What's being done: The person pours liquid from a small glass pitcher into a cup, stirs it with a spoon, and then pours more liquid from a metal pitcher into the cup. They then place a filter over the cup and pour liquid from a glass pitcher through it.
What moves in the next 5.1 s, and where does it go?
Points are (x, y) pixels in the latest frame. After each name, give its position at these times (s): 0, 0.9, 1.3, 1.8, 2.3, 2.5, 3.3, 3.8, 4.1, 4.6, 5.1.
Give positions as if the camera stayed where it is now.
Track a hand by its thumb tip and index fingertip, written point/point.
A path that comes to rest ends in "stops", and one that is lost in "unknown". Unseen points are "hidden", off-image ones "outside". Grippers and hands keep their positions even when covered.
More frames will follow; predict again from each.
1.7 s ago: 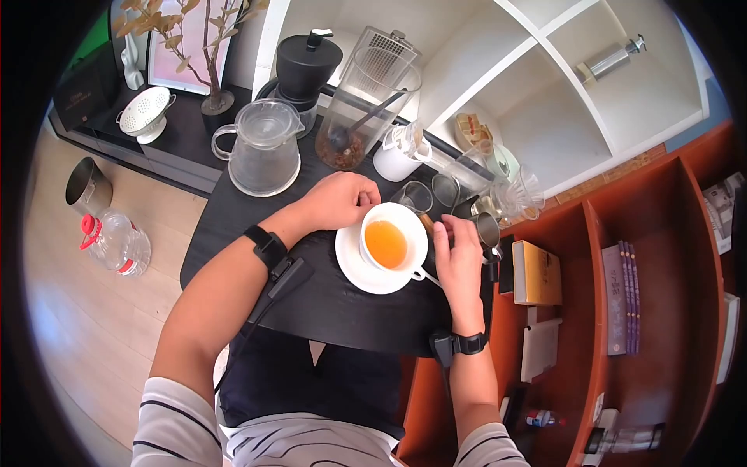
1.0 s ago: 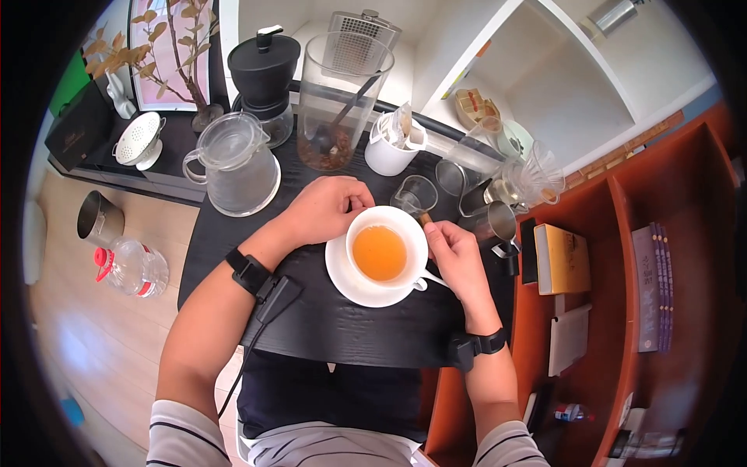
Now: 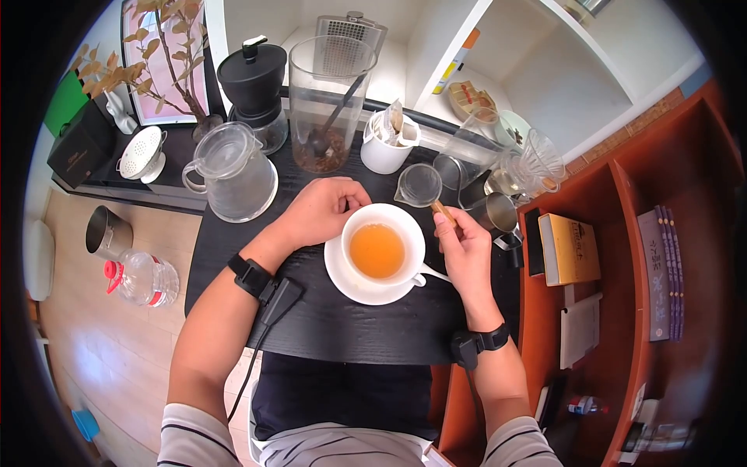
right hand: (436, 215)/(435, 213) (433, 217)/(435, 222) (431, 222)/(436, 227) (431, 223)/(437, 231) (431, 223)/(437, 227) (430, 224)/(440, 232) stops

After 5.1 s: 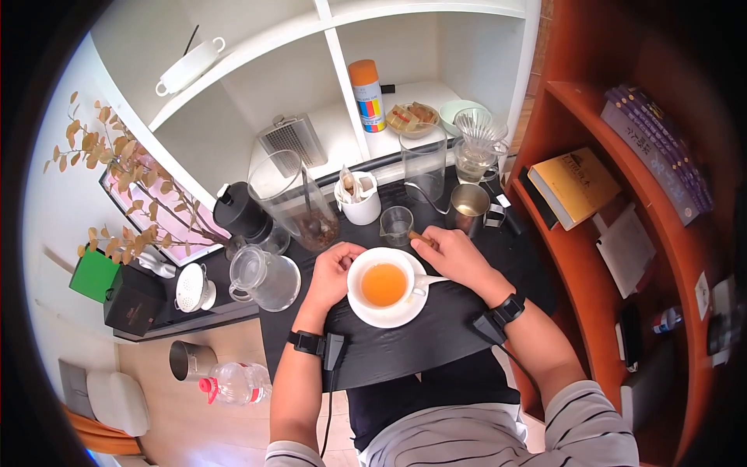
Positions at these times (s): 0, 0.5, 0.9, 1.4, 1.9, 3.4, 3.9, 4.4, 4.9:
metal gooseneck pitcher: (468, 207) (468, 207) (468, 207) (468, 207) (466, 210) (460, 223) (460, 218) (437, 232) (437, 232)
right hand: (415, 243)/(428, 247) (417, 241)/(430, 248) (422, 247)/(440, 252) (510, 203)/(512, 202) (491, 202)/(489, 206) (486, 212)/(494, 218) (488, 211)/(489, 217) (474, 250)/(476, 248) (413, 293)/(413, 295)

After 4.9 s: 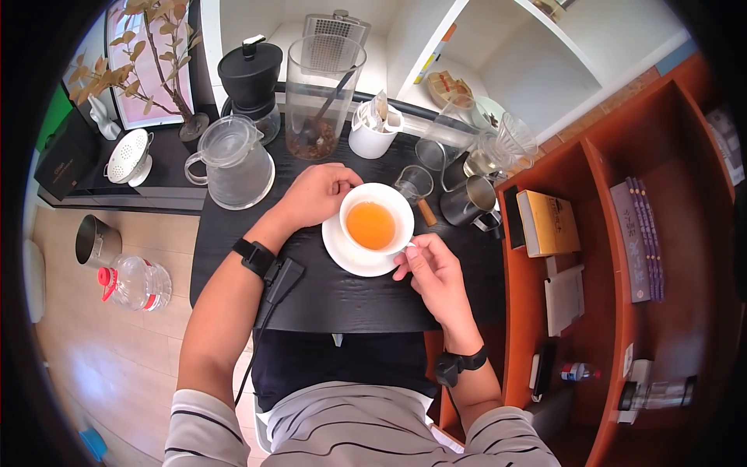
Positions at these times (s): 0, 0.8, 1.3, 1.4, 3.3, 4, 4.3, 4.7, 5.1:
white teacup: (376, 219) (395, 226) (510, 211) (520, 207) (519, 185) (526, 177) (528, 173) (519, 173) (520, 173)
right hand: (409, 248)/(403, 250) (431, 254)/(423, 264) (537, 238)/(526, 248) (546, 232)/(535, 245) (545, 201)/(540, 215) (550, 197)/(549, 207) (550, 197)/(552, 203) (538, 202)/(542, 203) (540, 201)/(540, 206)

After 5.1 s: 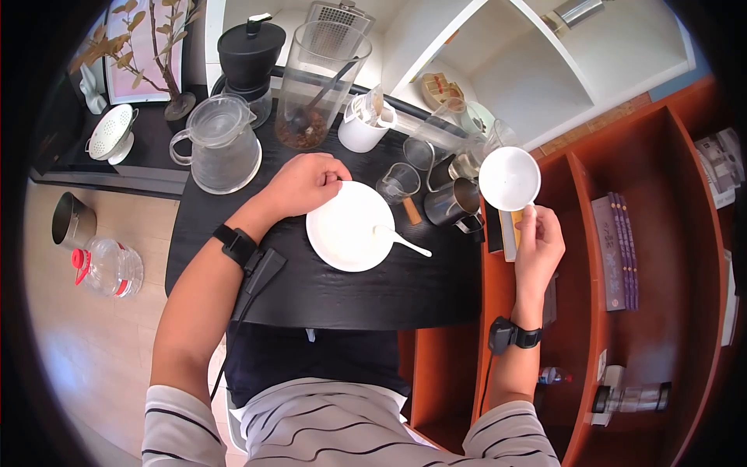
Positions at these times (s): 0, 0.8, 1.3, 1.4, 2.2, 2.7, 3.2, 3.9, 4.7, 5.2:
white teacup: (509, 180) (364, 211) stops
right hand: (526, 208)/(525, 212) (400, 236)/(386, 246) (399, 240)/(384, 251) (401, 239)/(385, 249) (422, 221)/(432, 211) (408, 212)/(417, 206) (486, 224)/(495, 214) (475, 223)/(477, 215) stops

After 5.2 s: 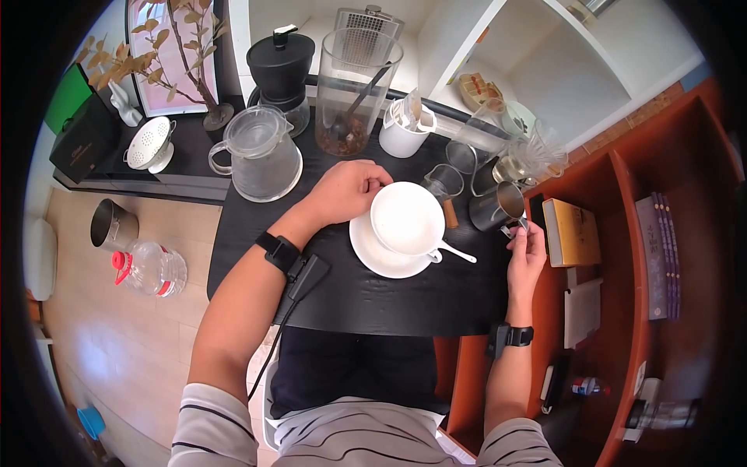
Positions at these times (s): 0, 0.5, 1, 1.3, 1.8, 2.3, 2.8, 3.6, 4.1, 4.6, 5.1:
metal gooseneck pitcher: (496, 205) (497, 207) (498, 209) (499, 211) (497, 214) (498, 219) (506, 241) (516, 249) (525, 243) (536, 237) (557, 229)
right hand: (521, 227)/(517, 223) (520, 227)/(517, 224) (522, 228)/(518, 223) (520, 229)/(513, 227) (516, 234)/(511, 235) (524, 229)/(519, 244) (539, 246)/(533, 261) (557, 243)/(554, 266) (567, 235)/(569, 260) (580, 226)/(581, 252) (602, 218)/(602, 245)

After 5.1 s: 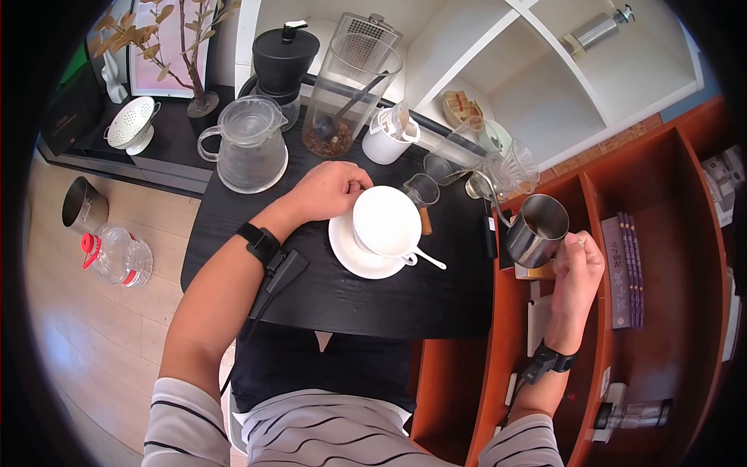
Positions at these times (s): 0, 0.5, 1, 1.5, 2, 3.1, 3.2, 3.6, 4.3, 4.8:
metal gooseneck pitcher: (537, 230) (565, 227) (506, 240) (499, 241) (492, 243) (489, 241) (489, 241) (490, 241) (517, 229) (537, 220)
right hand: (570, 231)/(569, 255) (598, 232)/(596, 255) (536, 239)/(535, 260) unknown

